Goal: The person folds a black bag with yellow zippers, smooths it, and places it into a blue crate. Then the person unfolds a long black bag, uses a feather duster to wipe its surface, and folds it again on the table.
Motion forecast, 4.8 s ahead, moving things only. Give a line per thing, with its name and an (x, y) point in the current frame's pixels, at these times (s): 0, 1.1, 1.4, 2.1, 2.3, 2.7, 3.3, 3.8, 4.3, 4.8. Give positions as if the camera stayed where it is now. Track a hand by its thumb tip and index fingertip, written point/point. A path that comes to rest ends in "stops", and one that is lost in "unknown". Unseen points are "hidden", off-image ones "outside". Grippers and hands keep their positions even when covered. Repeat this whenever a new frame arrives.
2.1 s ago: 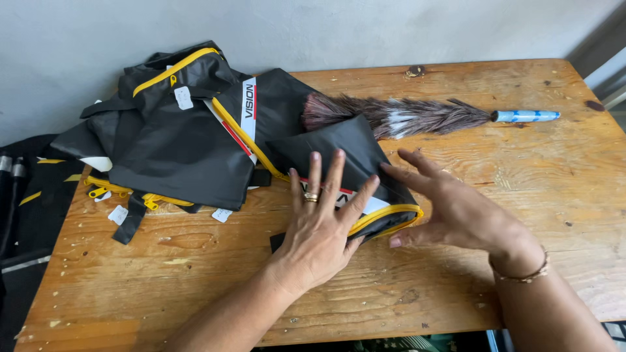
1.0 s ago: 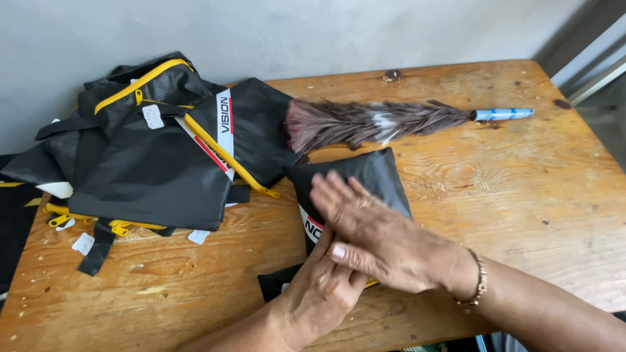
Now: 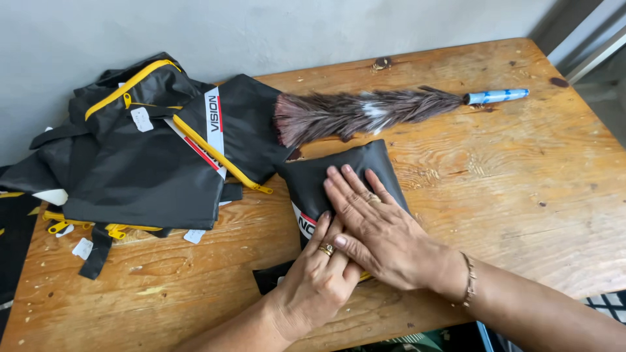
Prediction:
small black pouch with yellow zipper: (344, 207) (345, 217) (346, 220) (345, 219) (345, 218) (338, 216) (338, 214) (335, 210) (331, 205) (335, 203)
left hand: (350, 260)/(364, 245) (385, 205)/(335, 158) (389, 207)/(335, 162) (394, 220)/(340, 162) (398, 224)/(342, 162) (378, 205)/(351, 159) (384, 212)/(358, 165) (374, 205)/(356, 163) (355, 193)/(353, 162) (386, 218)/(353, 161)
right hand: (339, 242)/(327, 185) (356, 202)/(365, 155) (356, 201)/(364, 158) (356, 204)/(364, 157) (356, 204)/(363, 157) (388, 259)/(368, 199) (384, 242)/(358, 219) (350, 282)/(350, 219) (362, 225)/(348, 209) (377, 252)/(358, 230)

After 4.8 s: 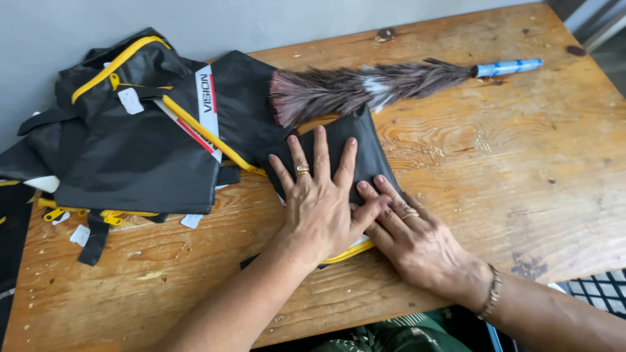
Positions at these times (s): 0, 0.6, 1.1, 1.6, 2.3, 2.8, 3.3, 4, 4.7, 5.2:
small black pouch with yellow zipper: (333, 184) (333, 173) (337, 173) (393, 175) (407, 123) (369, 104) (370, 114) (350, 107) (356, 99) (367, 108)
left hand: (386, 198)/(351, 139) (400, 243)/(390, 157) (408, 246)/(371, 145) (437, 227)/(358, 106) (399, 163)/(363, 131) (352, 155)/(337, 115) (355, 167)/(355, 99) (352, 138)/(335, 79) (353, 143)/(330, 86) (357, 143)/(356, 100)
right hand: (376, 233)/(357, 211) (412, 222)/(389, 198) (383, 215)/(394, 192) (432, 208)/(424, 148) (389, 180)/(401, 83) (330, 168)/(332, 115) (327, 174)/(338, 169) (358, 156)/(351, 119) (353, 156)/(340, 122) (366, 153)/(343, 136)

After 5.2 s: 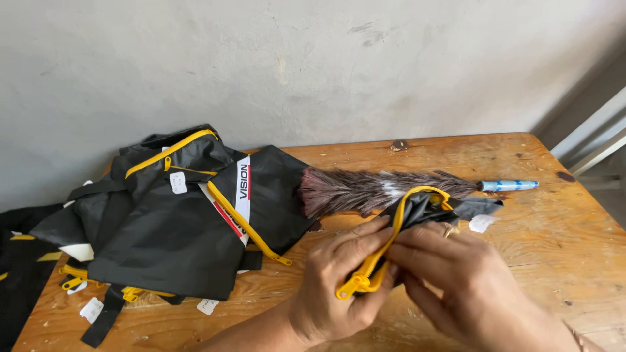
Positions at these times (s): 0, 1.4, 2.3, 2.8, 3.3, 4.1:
small black pouch with yellow zipper: (403, 233) (396, 234) (401, 233) (398, 235) (391, 228) (407, 239)
left hand: (394, 264)/(395, 227) (391, 256)/(382, 220) (393, 252)/(386, 227) (392, 253)/(384, 229) (391, 252)/(377, 207) (398, 258)/(398, 242)
right hand: (399, 270)/(379, 252) (415, 265)/(402, 208) (420, 261)/(419, 215) (411, 273)/(404, 223) (415, 260)/(393, 223) (407, 276)/(401, 231)

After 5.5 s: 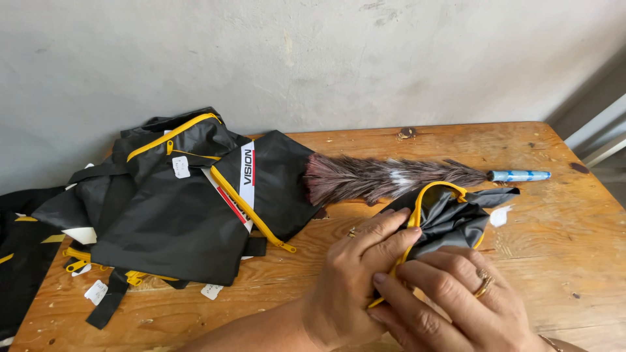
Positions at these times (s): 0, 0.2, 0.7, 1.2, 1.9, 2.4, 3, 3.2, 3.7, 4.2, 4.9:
small black pouch with yellow zipper: (432, 235) (436, 233) (437, 232) (434, 228) (434, 223) (419, 216) (417, 220) (416, 226) (425, 250) (423, 250) (411, 251)
left hand: (398, 283)/(418, 232) (408, 285)/(416, 229) (401, 274)/(415, 229) (396, 289)/(415, 229) (405, 279)/(383, 283) (422, 276)/(383, 290) (416, 291)/(383, 193) (407, 299)/(371, 232) (384, 282)/(374, 257) (387, 291)/(367, 267) (371, 295)/(376, 259)
right hand: (376, 309)/(380, 277) (398, 313)/(382, 286) (401, 314)/(387, 289) (384, 299)/(411, 280) (410, 275)/(426, 275) (421, 235)/(437, 244) (402, 239)/(417, 245) (404, 246)/(425, 258) (442, 299)/(436, 263) (422, 304)/(405, 277) (399, 287)/(397, 278)

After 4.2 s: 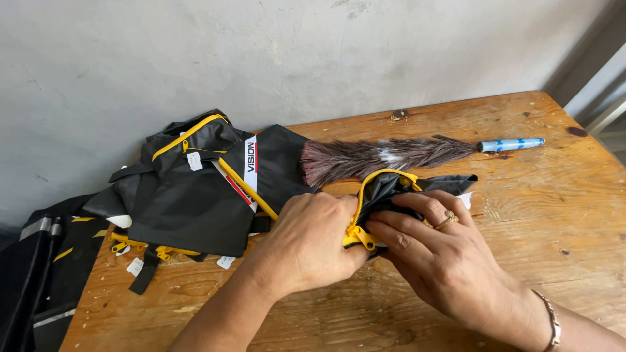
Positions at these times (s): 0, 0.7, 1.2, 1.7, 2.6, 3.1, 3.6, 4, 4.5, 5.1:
small black pouch with yellow zipper: (386, 207) (379, 210) (374, 215) (373, 214) (366, 211) (364, 213) (363, 212) (367, 219) (373, 217) (380, 220)
left hand: (361, 246)/(345, 228) (349, 250)/(354, 221) (357, 245)/(340, 231) (363, 243)/(350, 216) (346, 233)/(339, 215) (343, 228)/(339, 220) (339, 231)/(343, 209) (356, 233)/(358, 215) (341, 244)/(352, 230) (369, 256)/(363, 226)
right hand: (382, 248)/(366, 226) (366, 239)/(365, 232) (356, 248)/(354, 185) (357, 247)/(369, 187) (361, 228)/(384, 211) (359, 244)/(362, 206) (365, 232)/(351, 205) (368, 231)/(361, 226) (349, 234)/(366, 234) (380, 228)/(401, 247)

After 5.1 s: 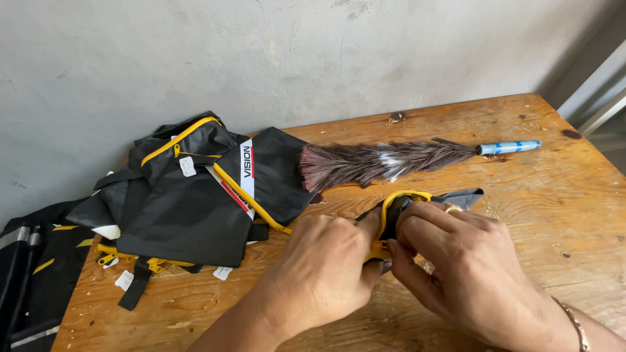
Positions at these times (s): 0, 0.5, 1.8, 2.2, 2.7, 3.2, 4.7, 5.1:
small black pouch with yellow zipper: (389, 229) (387, 225) (393, 231) (399, 227) (344, 208) (347, 227) (340, 239) (342, 241)
left hand: (377, 266)/(369, 234) (370, 277)/(355, 234) (396, 257)/(386, 232) (397, 258)/(379, 241) (397, 253)/(375, 201) (404, 221)/(396, 204) (404, 223)/(382, 196) (400, 217)/(375, 197)
right hand: (393, 240)/(415, 259) (373, 251)/(390, 259) (391, 225)/(399, 192) (398, 229)/(399, 208) (407, 220)/(397, 219) (416, 247)/(410, 225) (413, 265)/(410, 269) (411, 253)/(419, 260)

